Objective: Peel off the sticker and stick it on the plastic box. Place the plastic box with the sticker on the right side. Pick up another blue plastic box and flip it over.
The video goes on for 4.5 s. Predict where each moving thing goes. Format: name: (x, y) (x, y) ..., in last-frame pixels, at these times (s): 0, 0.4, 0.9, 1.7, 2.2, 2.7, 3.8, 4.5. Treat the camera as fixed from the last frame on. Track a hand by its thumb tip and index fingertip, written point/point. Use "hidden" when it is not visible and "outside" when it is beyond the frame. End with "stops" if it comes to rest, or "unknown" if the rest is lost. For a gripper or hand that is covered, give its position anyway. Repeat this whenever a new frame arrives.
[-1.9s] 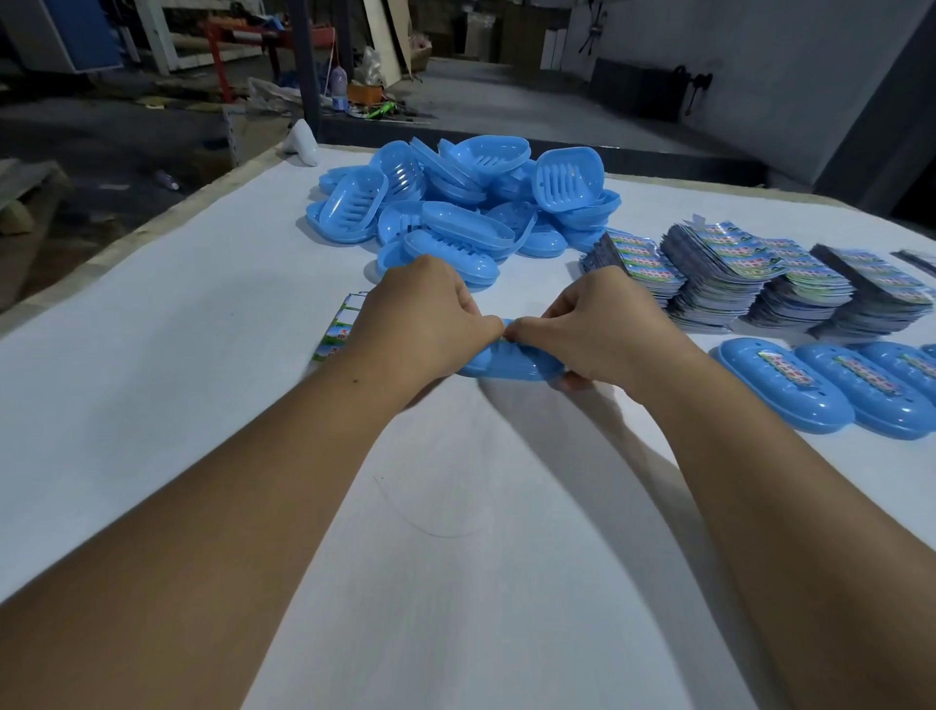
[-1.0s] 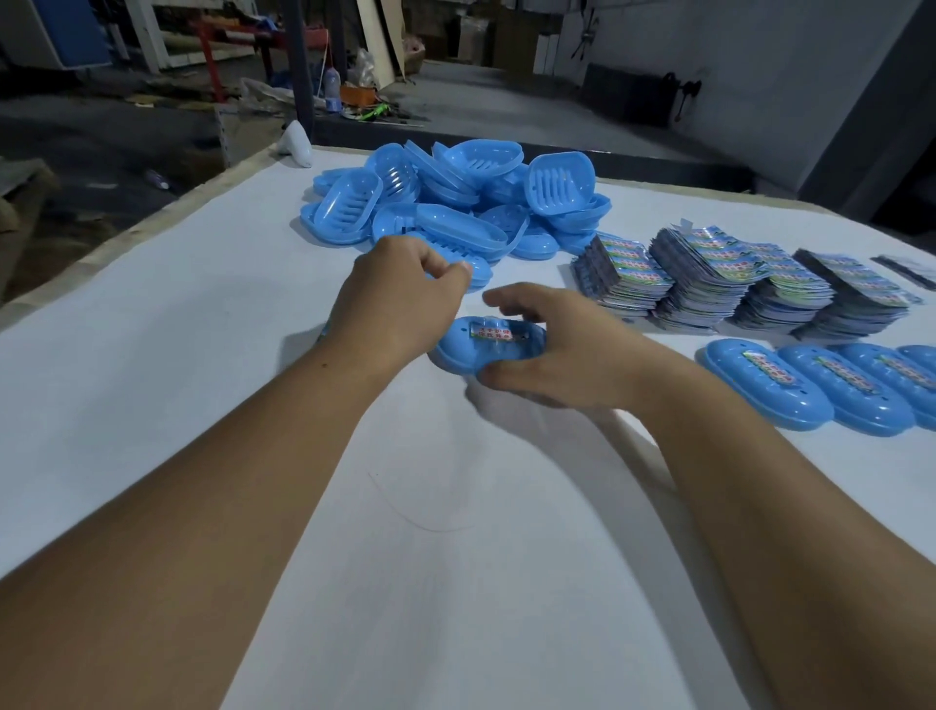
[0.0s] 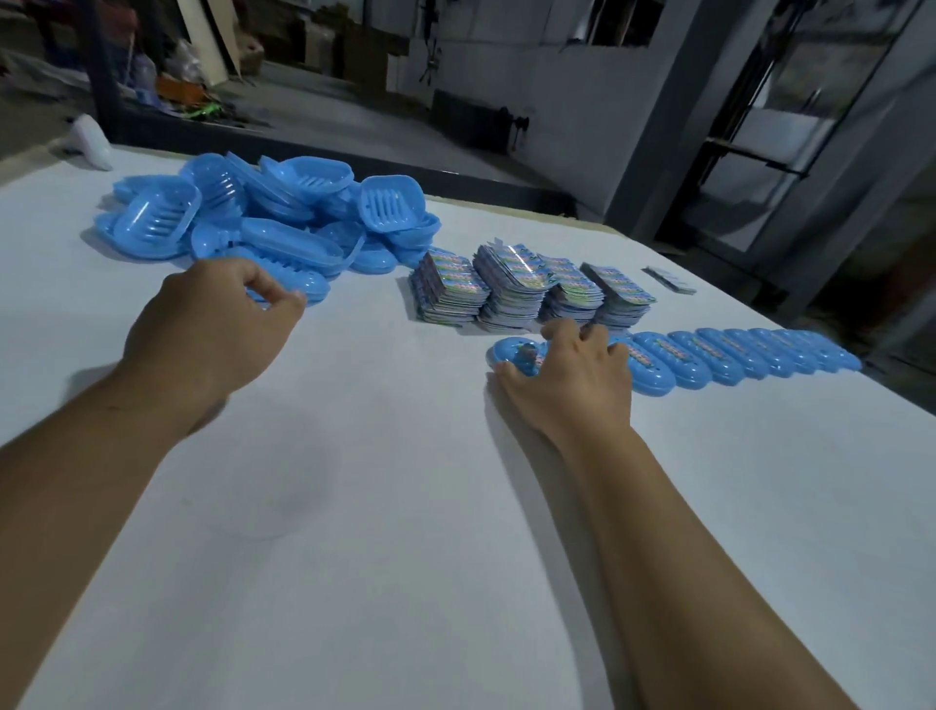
blue plastic soap box: (538, 360) (557, 353) (551, 366) stops
blue plastic soap box: (278, 275) (278, 275) (278, 275) (274, 271) (330, 346) (326, 355) stops
sticker backing sheet: (139, 348) (139, 348) (139, 348) (139, 348) (139, 348) (139, 348) (293, 286) (328, 291)
small colorful sticker: hidden hidden hidden hidden hidden hidden (291, 302) (330, 309)
small colorful sticker: hidden hidden hidden hidden hidden hidden (291, 337) (328, 338)
left hand: (302, 289)/(281, 302) (298, 286)/(277, 301) (225, 283)/(224, 297) (231, 275)/(200, 250) (328, 373)/(317, 307) (267, 298)/(246, 273) (283, 262)/(266, 237) (305, 295)/(294, 266)
right hand: (502, 356)/(548, 337) (510, 334)/(537, 323) (340, 318)/(346, 295) (295, 291)/(330, 270) (353, 371)/(365, 328) (356, 341)/(378, 309) (309, 296)/(332, 262) (339, 299)/(361, 262)

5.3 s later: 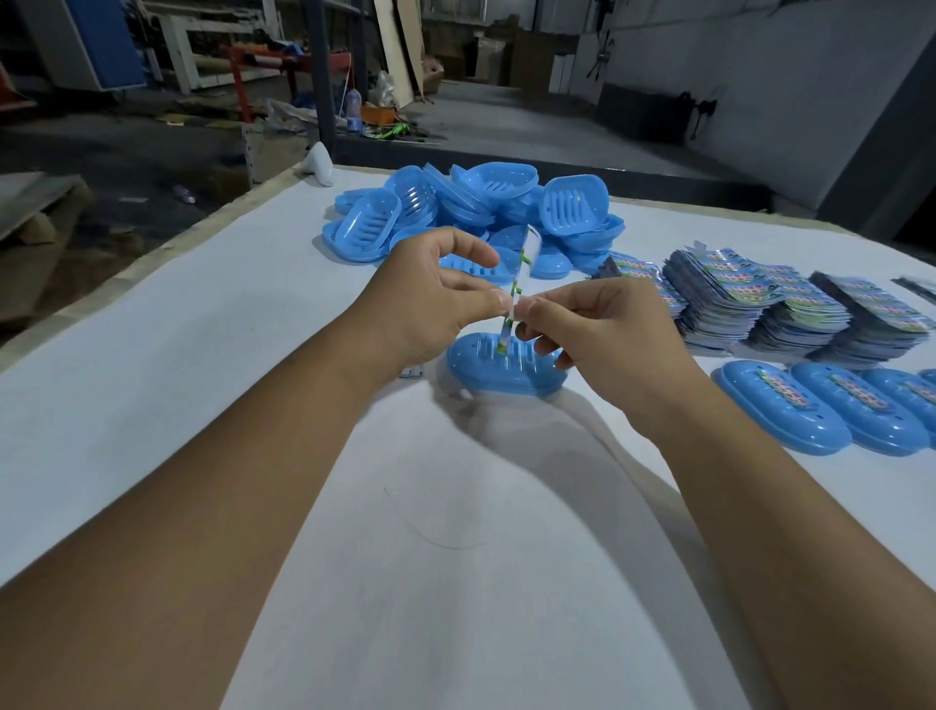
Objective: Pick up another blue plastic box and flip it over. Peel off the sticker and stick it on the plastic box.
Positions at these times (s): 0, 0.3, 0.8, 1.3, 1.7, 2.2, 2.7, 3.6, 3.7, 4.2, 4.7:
sticker backing sheet: (516, 290) (504, 290) (438, 311) (380, 343) (368, 336) stops
small colorful sticker: (512, 309) (518, 308) (527, 303) (515, 306) (516, 315) (517, 309) (519, 310) (508, 346) stops
small colorful sticker: (505, 340) (495, 337) (433, 339) (372, 363) hidden hidden hidden hidden hidden hidden hidden
left hand: (512, 303)/(497, 269) (474, 291)/(453, 262) (412, 299)/(397, 279) (348, 322)/(341, 315) (503, 301)/(486, 320) (522, 300)/(516, 311) (505, 295)/(492, 308) (510, 326)/(468, 340) (510, 329)/(467, 338) (506, 335)/(466, 348) (505, 340)/(463, 352)
right hand: (519, 299)/(518, 321) (535, 303)/(532, 329) (541, 299)/(536, 319) (533, 302)/(532, 322) (529, 311)/(538, 337) (525, 296)/(524, 325) (535, 307)/(543, 336) (518, 334)/(555, 356) (518, 335)/(558, 359) (516, 337)/(548, 360) (515, 338)/(547, 364)

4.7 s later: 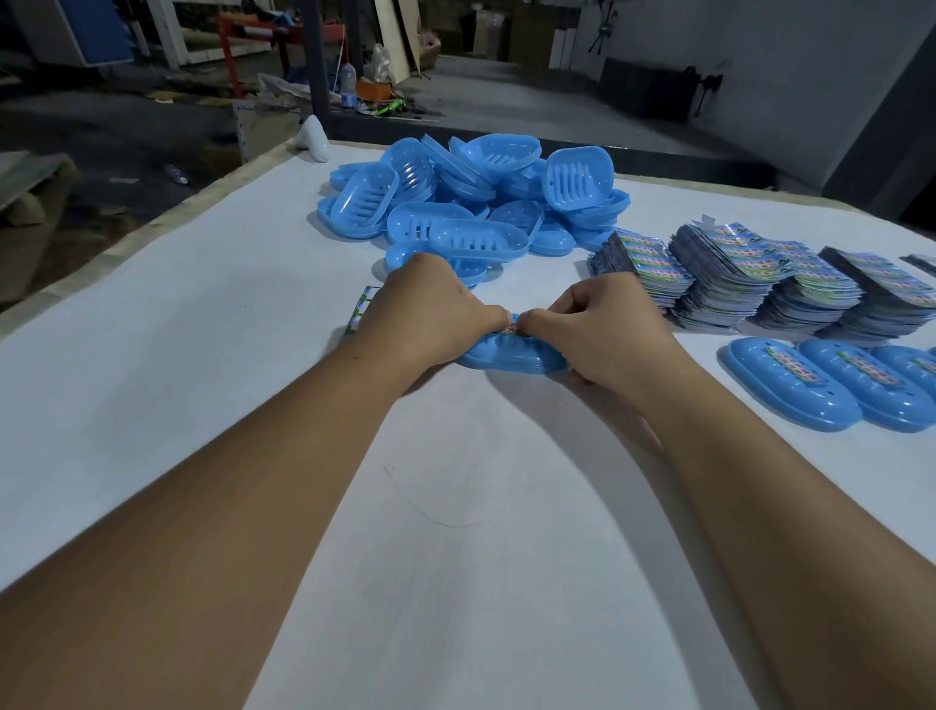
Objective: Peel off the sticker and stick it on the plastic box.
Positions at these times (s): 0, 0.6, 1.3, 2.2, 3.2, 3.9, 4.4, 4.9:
blue plastic soap box: (510, 347) (512, 346) (504, 342) (722, 370) (809, 387) stops
blue plastic soap box: (478, 240) (478, 240) (478, 240) (478, 240) (478, 240) (470, 237) (501, 277) (512, 331)
small colorful sticker: (512, 324) (512, 323) (501, 323) (717, 362) hidden (812, 371) stops
left hand: (508, 317)/(464, 330) (511, 311)/(470, 308) (473, 263)/(455, 285) (476, 250)/(446, 269) (458, 257)/(435, 276) (383, 283)/(390, 234) (495, 327)/(486, 229) (512, 378)/(504, 311)
right hand: (518, 315)/(551, 341) (515, 319)/(554, 342) (509, 312)/(520, 290) (659, 372)/(713, 350) (592, 320)/(597, 316) (466, 278)/(468, 288) (551, 242)/(522, 256) (500, 366)/(504, 302)

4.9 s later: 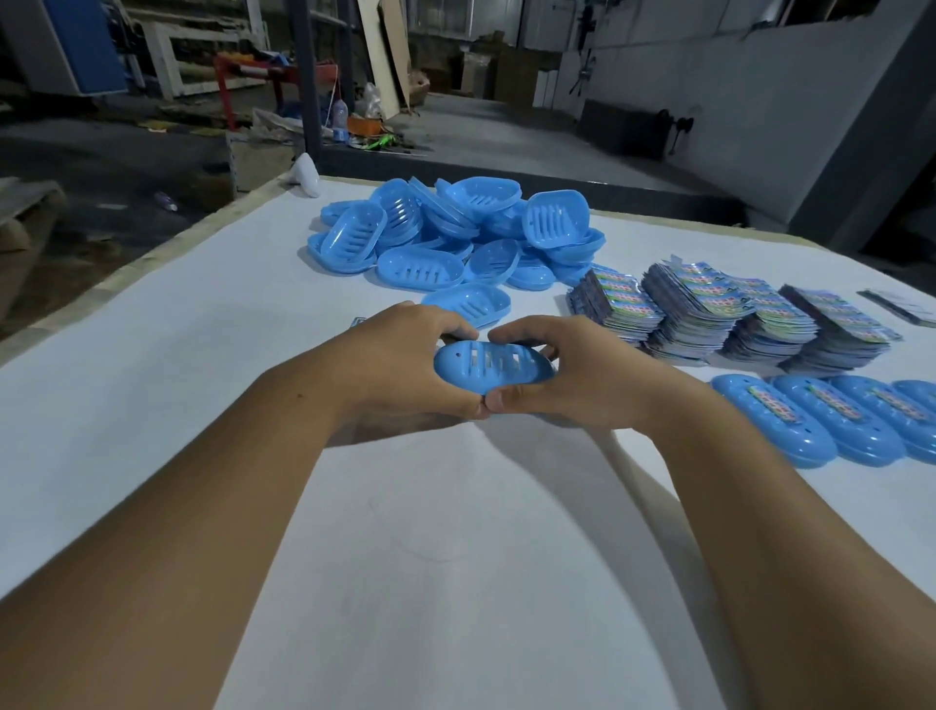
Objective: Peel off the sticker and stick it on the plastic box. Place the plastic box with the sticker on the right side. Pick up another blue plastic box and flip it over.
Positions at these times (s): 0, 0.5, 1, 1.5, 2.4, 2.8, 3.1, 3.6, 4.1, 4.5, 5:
sticker backing sheet: (360, 325) (369, 346) (375, 359) (381, 336) (498, 282) (503, 286) (505, 278) (500, 278) (494, 286) (493, 286) (457, 304)
small colorful sticker: hidden hidden (375, 382) (370, 369) (489, 324) (497, 327) (492, 319) (490, 322) (492, 328) (489, 327) (500, 332)
left hand: (493, 411)/(485, 346) (464, 348)/(454, 312) (406, 355)/(353, 298) (381, 309)/(366, 280) (458, 292)/(455, 269) (468, 320)/(469, 277) (478, 306)/(463, 267) (490, 310)/(469, 273) (494, 317)/(478, 293) (488, 320)/(471, 285) (425, 310)/(414, 281)
right hand: (482, 400)/(486, 338) (481, 383)/(493, 325) (499, 329)/(513, 291) (493, 327)/(501, 304) (518, 311)/(513, 292) (522, 309)/(522, 291) (492, 320)/(513, 341) (489, 317)/(492, 343) (499, 328)/(498, 352) (492, 323)/(490, 354) (504, 331)/(511, 357)

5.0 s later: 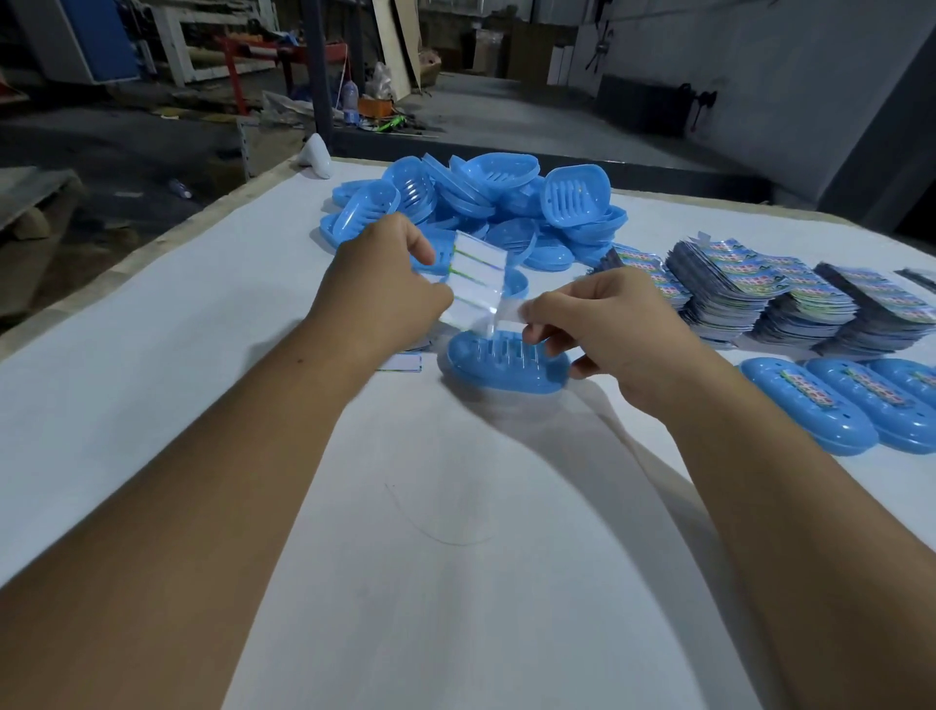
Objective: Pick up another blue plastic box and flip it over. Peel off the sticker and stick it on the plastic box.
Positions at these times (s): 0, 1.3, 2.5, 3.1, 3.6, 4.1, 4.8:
sticker backing sheet: (474, 283) (364, 316) stops
small colorful sticker: (519, 312) (513, 306) (511, 322) (510, 343) stops
left hand: (441, 289)/(429, 259) (518, 295)/(514, 307) (506, 310)/(465, 328) (501, 331)/(465, 346) (496, 332)/(458, 347) (499, 332)/(467, 346) (496, 329)/(470, 332)
right hand: (523, 310)/(531, 337) (515, 303)/(530, 331) (527, 312)/(547, 342) (532, 334)/(553, 357) (529, 336)/(550, 360) stops

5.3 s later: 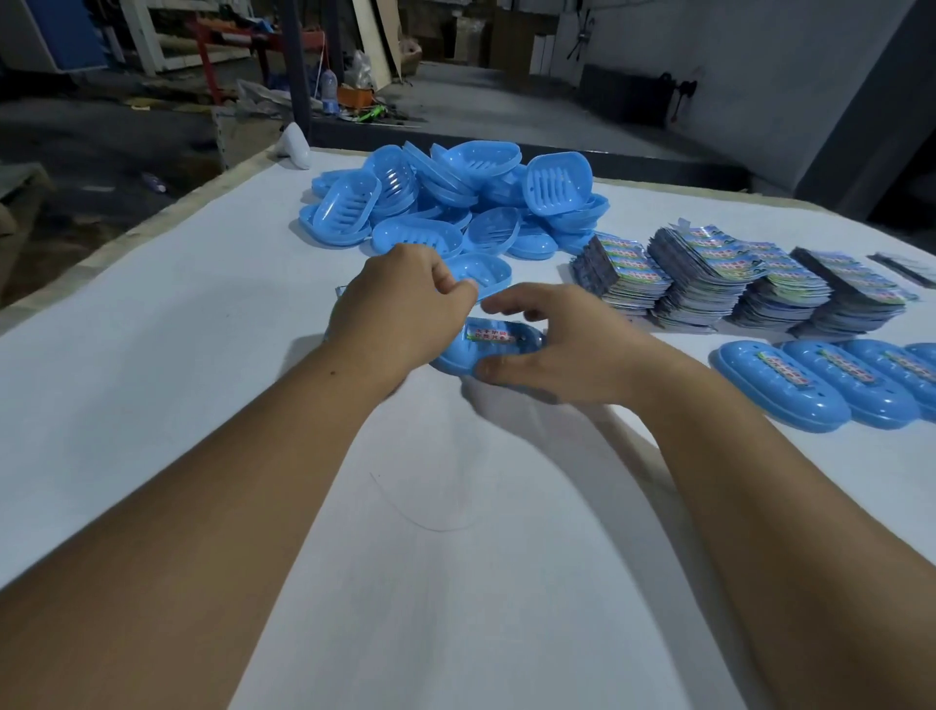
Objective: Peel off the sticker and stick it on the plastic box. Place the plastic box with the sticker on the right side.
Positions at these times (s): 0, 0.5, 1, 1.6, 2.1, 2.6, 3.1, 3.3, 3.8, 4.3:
blue plastic soap box: (490, 345) (628, 329) (726, 366) (773, 365) hidden hidden hidden hidden hidden hidden
blue plastic soap box: (469, 275) (469, 275) (469, 275) (469, 275) (469, 275) (455, 267) (480, 303) (489, 324) (495, 346) (497, 347)
small colorful sticker: (493, 335) (625, 324) hidden hidden hidden hidden hidden hidden hidden hidden
left hand: (469, 280)/(445, 299) (464, 279)/(438, 296) (467, 286)/(444, 302) (468, 287)/(445, 306) (451, 299)/(445, 264) (461, 256)/(445, 277) (439, 248)/(443, 281) (482, 278)/(480, 268) (499, 362)/(510, 317) (499, 364)/(511, 318)
right hand: (476, 364)/(483, 309) (588, 337)/(625, 305) (682, 368)/(724, 346) (690, 341)/(705, 320) (525, 306)/(522, 299) (511, 320)/(525, 249) (488, 346)/(507, 266) (501, 353)/(505, 287) (519, 320)/(530, 281) (628, 285)/(623, 265)

